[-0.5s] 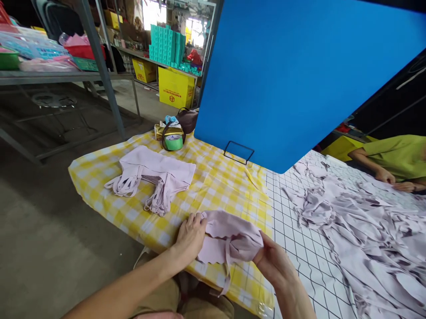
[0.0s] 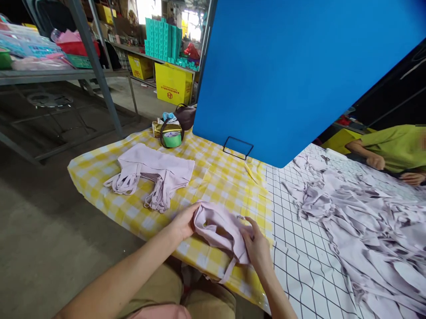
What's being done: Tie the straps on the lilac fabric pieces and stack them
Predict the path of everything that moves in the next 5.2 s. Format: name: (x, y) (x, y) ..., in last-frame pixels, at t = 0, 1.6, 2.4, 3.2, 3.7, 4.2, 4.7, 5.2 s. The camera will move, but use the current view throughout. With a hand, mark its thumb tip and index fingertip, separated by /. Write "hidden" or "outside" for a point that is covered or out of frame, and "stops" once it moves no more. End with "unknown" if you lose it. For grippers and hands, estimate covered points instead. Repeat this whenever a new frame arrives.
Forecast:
lilac fabric top with straps: (222, 233) (262, 280) (231, 239) (229, 224) (228, 222) (226, 219) (223, 219) (226, 222)
left hand: (202, 204)/(206, 205) (183, 233)/(176, 236) (204, 196)/(198, 199) (219, 214)/(228, 198) (224, 227)/(230, 209) (204, 189)/(207, 182) (200, 189)/(199, 191) (214, 210)/(215, 193)

